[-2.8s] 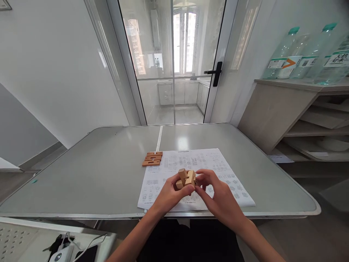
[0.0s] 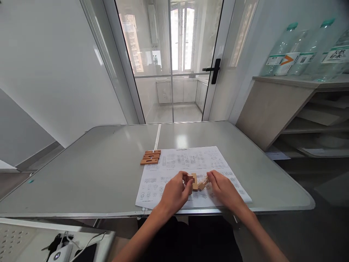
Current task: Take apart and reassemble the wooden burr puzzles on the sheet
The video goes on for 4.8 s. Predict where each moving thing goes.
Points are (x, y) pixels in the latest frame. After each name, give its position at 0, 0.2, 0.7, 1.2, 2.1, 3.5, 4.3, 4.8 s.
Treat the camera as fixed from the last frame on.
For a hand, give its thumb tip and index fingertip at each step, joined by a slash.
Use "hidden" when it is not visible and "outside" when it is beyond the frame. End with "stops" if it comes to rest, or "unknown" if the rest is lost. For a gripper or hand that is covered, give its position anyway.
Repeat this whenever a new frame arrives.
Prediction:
light wooden notched block: (194, 181) (193, 181) (189, 181) (188, 182) (150, 178) (143, 177) stops
light wooden notched block: (202, 185) (201, 184) (194, 181) (193, 182) (154, 176) (146, 174) stops
light wooden notched block: hidden hidden (200, 182) (197, 182) (157, 174) (149, 171) stops
left hand: (193, 180)/(190, 178) (191, 175)/(188, 173) (191, 177)/(188, 172) (200, 195)/(194, 172) (161, 179)/(152, 169) (145, 180)/(140, 183) (144, 182)/(139, 187) (144, 182)/(139, 188)
right hand: (208, 172)/(211, 183) (206, 173)/(207, 182) (205, 175)/(203, 176) (203, 178)/(200, 177) (203, 179)/(201, 178) (203, 181)/(201, 180) stops

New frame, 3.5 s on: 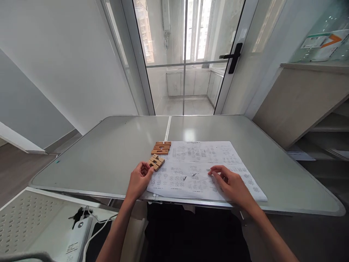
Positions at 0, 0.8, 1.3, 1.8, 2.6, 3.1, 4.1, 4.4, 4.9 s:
light wooden notched block: (153, 165) (153, 165) (153, 165) (154, 165) (147, 169) stops
light wooden notched block: (156, 162) (156, 162) (156, 162) (156, 162) (148, 163) stops
light wooden notched block: (159, 159) (159, 159) (159, 159) (158, 160) (148, 157) stops
dark wooden slotted slat: (160, 152) (160, 152) (160, 152) (160, 152) (160, 152) (165, 153) (174, 155) (182, 165) (186, 169)
dark wooden notched slat: (161, 148) (161, 148) (161, 148) (161, 148) (161, 148) (164, 147) (180, 153) (189, 162) (191, 166)
dark wooden notched slat: (163, 144) (163, 144) (163, 144) (163, 144) (163, 144) (165, 143) (185, 154) (196, 162) (198, 164)
left hand: (155, 168)/(150, 170) (154, 169)/(149, 174) (154, 169)/(149, 174) (153, 165)/(149, 170) (178, 163)/(169, 151) (174, 153)/(165, 143) (190, 161)/(188, 151) (200, 173)/(201, 159) (196, 176)/(186, 154)

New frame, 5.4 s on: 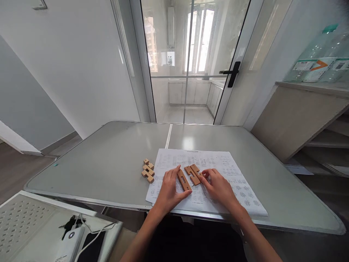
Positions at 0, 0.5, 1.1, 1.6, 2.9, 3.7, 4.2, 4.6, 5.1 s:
dark wooden slotted slat: (184, 181) (182, 177) (183, 178) (187, 181) (192, 185) (189, 188) (189, 188) (183, 181) (177, 178)
dark wooden notched slat: (197, 172) (199, 169) (196, 182) (197, 184) (191, 186) (195, 189) (196, 189) (191, 182) (184, 183)
left hand: (190, 191)/(182, 166) (190, 188)/(176, 162) (188, 191)/(177, 162) (189, 197)/(183, 166) (194, 200)/(189, 168) (187, 182)/(189, 184) (187, 182)/(188, 184) (181, 175)/(181, 179) (174, 172)/(176, 178)
right hand: (202, 176)/(202, 176) (204, 171)/(204, 177) (202, 182)/(202, 189) (204, 185)/(206, 193) (201, 185)/(196, 190) (193, 191)/(193, 189) (192, 190)/(192, 191) (194, 188)/(195, 180) (193, 181)/(194, 180)

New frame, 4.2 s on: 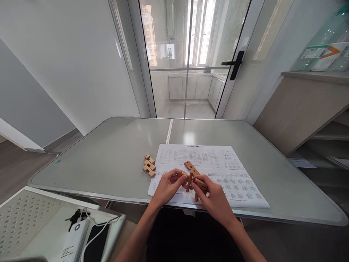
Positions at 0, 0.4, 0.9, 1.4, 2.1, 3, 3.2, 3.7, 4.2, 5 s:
dark wooden slotted slat: (189, 182) (184, 175) (178, 172) (178, 171) (178, 177) (177, 182) (177, 182) (177, 181) (177, 181) (179, 187)
dark wooden notched slat: (191, 169) (191, 169) (190, 170) (197, 169) (185, 170) (178, 180) (177, 182) (175, 181) (173, 182) (175, 192)
dark wooden notched slat: (196, 183) (191, 176) (184, 177) (182, 181) (178, 188) (178, 194) (178, 195) (178, 192) (177, 193) (177, 201)
left hand: (188, 176)/(188, 179) (181, 169)/(182, 173) (174, 166)/(177, 172) (174, 166)/(177, 173) (177, 168)/(179, 176) (181, 175)/(177, 181) (182, 175)/(178, 181) (175, 167)/(180, 178) (176, 169)/(183, 177) (180, 173)/(182, 184)
right hand: (193, 184)/(192, 185) (194, 182)/(196, 175) (193, 175)/(195, 175) (201, 160)/(200, 162) (188, 168)/(184, 175) (178, 177)/(178, 179) (178, 177)/(178, 179) (185, 175)/(183, 177) (183, 178)/(187, 183) (185, 189)/(189, 195)

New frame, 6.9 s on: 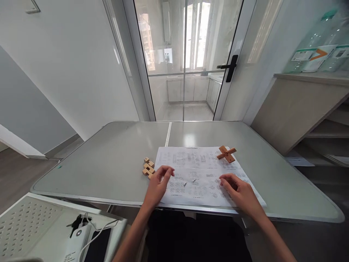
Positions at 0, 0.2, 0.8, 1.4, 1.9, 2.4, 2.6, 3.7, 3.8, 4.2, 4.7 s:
light wooden notched block: (148, 173) (151, 172) (151, 169) (181, 171) (194, 185) (188, 186) (184, 182) (187, 186) stops
light wooden notched block: (149, 168) (151, 167) (152, 166) (184, 169) (198, 184) (198, 185) (198, 185) hidden hidden hidden hidden
light wooden notched block: (149, 162) (151, 163) (152, 163) (184, 164) (203, 183) (204, 184) (207, 182) (190, 182) (190, 182) (190, 184) (191, 186)
left hand: (172, 170)/(174, 173) (164, 169)/(153, 159) (161, 166)/(151, 155) (193, 178)/(186, 160) (210, 206)/(204, 169) (193, 203)/(190, 176) (187, 194)/(188, 175) (182, 177)/(198, 177) (184, 179)/(197, 174) (190, 183)/(196, 174) (185, 180)/(205, 181)
right hand: (222, 179)/(221, 181) (223, 180)/(221, 181) (223, 179)/(221, 181) (223, 179)/(222, 180) (222, 178)/(221, 180) (204, 194)/(201, 176) (205, 190)/(207, 174) (192, 191)/(187, 172) (192, 189)/(186, 171) (192, 189)/(184, 172) (191, 192)/(186, 174)

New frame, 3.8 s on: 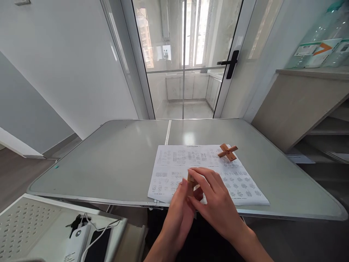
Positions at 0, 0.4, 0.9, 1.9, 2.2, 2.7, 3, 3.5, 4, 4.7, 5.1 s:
light wooden notched block: (188, 187) (189, 187) (190, 189) (178, 182) (180, 186) (182, 189) (183, 185) (187, 182) (192, 183) (192, 181) (190, 186)
light wooden notched block: (191, 182) (192, 184) (193, 186) (187, 183) (190, 189) (189, 197) (189, 191) (190, 190) (194, 190) (196, 189) (193, 195)
left hand: (185, 178)/(198, 173) (191, 183)/(196, 173) (185, 180)/(206, 180) (175, 177)/(188, 179) (174, 177)/(193, 182) (180, 178)/(198, 196) (182, 176)/(181, 204) (186, 173)/(187, 196) (191, 176)/(189, 171) (202, 197)/(198, 172) (200, 211)/(196, 176)
right hand: (193, 189)/(187, 171) (192, 189)/(185, 171) (192, 192)/(187, 174) (198, 191)/(195, 172) (196, 189)/(197, 173) (199, 179)/(187, 183) (195, 179)/(184, 187) (197, 179)/(185, 182) (199, 178)/(190, 179) (202, 179)/(188, 184) (198, 186)/(195, 190)

